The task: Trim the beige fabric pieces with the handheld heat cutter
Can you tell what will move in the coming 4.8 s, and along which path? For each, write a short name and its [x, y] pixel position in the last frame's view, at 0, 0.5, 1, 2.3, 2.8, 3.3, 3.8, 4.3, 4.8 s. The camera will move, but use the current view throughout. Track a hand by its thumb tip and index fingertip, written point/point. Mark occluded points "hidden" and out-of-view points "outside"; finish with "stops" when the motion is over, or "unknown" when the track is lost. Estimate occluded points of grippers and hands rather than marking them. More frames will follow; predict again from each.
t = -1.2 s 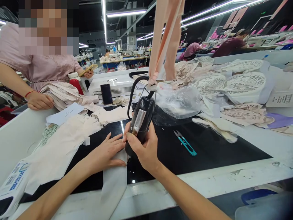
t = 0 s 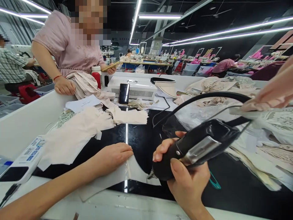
black handheld heat cutter: [195, 147] [197, 148] [166, 118] [166, 119] [160, 119] [167, 122] [165, 125] [184, 134] [185, 136]
left hand: [129, 157]/[134, 156] [126, 158]/[132, 157] [125, 159]/[132, 157] [125, 158]/[132, 156] [126, 158]/[132, 156] [125, 158]/[132, 157] [124, 159]/[131, 159] [132, 164]/[136, 165] [126, 168]/[133, 165]
right hand: [170, 155]/[177, 135] [174, 155]/[177, 134] [148, 122]/[155, 117] [147, 124]/[155, 120] [143, 123]/[151, 120] [148, 126]/[156, 121] [146, 128]/[153, 125] [161, 137]/[169, 133] [161, 139]/[170, 135]

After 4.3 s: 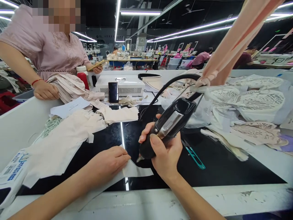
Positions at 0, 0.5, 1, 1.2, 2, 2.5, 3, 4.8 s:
black handheld heat cutter: [168, 126] [168, 127] [153, 123] [152, 123] [184, 137] [166, 130] [160, 128] [189, 105]
beige fabric piece: [121, 173] [120, 171] [117, 171] [117, 171] [110, 170] [109, 169] [108, 168] [111, 166]
left hand: [126, 162]/[131, 162] [121, 166]/[128, 162] [123, 166]/[130, 164] [122, 167]/[130, 165] [129, 173]/[135, 172] [129, 175]/[135, 173] [127, 171]/[134, 171] [126, 143]/[123, 146]
right hand: [148, 132]/[156, 126] [148, 133]/[156, 128] [135, 128]/[143, 126] [136, 127]/[142, 125] [157, 144]/[169, 134] [146, 137]/[155, 133] [141, 134]/[150, 131] unknown

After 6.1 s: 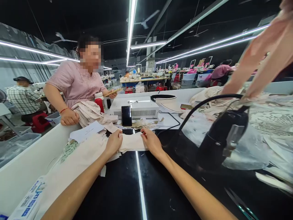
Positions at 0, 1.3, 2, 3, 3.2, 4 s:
beige fabric piece: hidden [83, 172] [76, 182] [105, 205] [106, 205] [129, 198]
left hand: [123, 134]/[122, 133] [85, 156]/[85, 157] [89, 157]/[87, 161] [118, 176]/[111, 183] [116, 175]/[111, 183] outside/[138, 210]
right hand: [140, 132]/[140, 132] [121, 177]/[115, 180] [118, 186]/[115, 177] outside outside [149, 171]/[138, 166]

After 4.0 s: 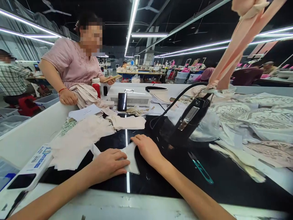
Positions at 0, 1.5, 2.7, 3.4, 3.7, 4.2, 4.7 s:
black handheld heat cutter: [190, 121] [174, 118] [185, 148] [180, 147] stops
left hand: [128, 171]/[129, 164] [135, 186]/[134, 188] [135, 181]/[134, 186] [134, 179]/[135, 182] [134, 178]/[134, 180] [131, 177]/[133, 183] [131, 184]/[136, 182]
right hand: [139, 142]/[130, 140] [153, 123]/[165, 117] [156, 159]/[163, 136] [152, 158]/[160, 137] stops

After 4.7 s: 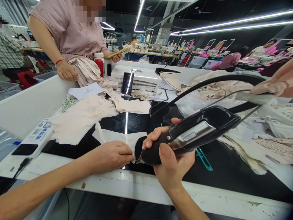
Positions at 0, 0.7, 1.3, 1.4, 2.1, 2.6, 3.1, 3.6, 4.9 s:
black handheld heat cutter: [190, 134] [191, 133] [190, 132] [188, 132] [185, 131] [182, 131] [180, 132] [201, 130] [198, 121]
beige fabric piece: [120, 141] [119, 141] [118, 141] [118, 141] [117, 141] [117, 141] [117, 142] [117, 147] [109, 149]
left hand: [131, 162]/[136, 161] [131, 163]/[134, 157] [129, 163]/[133, 159] [129, 163]/[133, 158] [129, 163]/[133, 158] [129, 162]/[133, 157] [129, 162]/[134, 158] [125, 171]/[130, 170] [143, 157]/[147, 153]
right hand: [160, 140]/[174, 121] [160, 140]/[175, 121] [159, 140]/[172, 121] [159, 138]/[173, 120] [158, 137]/[171, 123] [151, 135]/[168, 126] [149, 134]/[166, 124] [164, 132]/[181, 123] [171, 122]/[184, 122]

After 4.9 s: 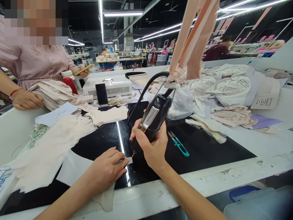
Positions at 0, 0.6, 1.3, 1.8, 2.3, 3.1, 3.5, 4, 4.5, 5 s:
black handheld heat cutter: [153, 119] [152, 119] [156, 125] [158, 125] [148, 121] [150, 124] [152, 127] [156, 129] [155, 132] [158, 138]
left hand: [127, 167]/[130, 160] [127, 168]/[131, 161] [121, 168]/[126, 164] [117, 171]/[122, 168] [117, 170]/[123, 168] [117, 170]/[122, 168] [116, 171]/[122, 169] [116, 172]/[122, 169] [110, 170]/[120, 160] [103, 176]/[117, 168]
right hand: [134, 127]/[145, 123] [134, 127]/[143, 123] [134, 134]/[145, 128] [136, 135]/[146, 124] [130, 129]/[139, 117] [131, 130]/[140, 116] [131, 135]/[140, 118] [133, 138]/[143, 120] [133, 142]/[144, 124] [132, 147]/[145, 135]

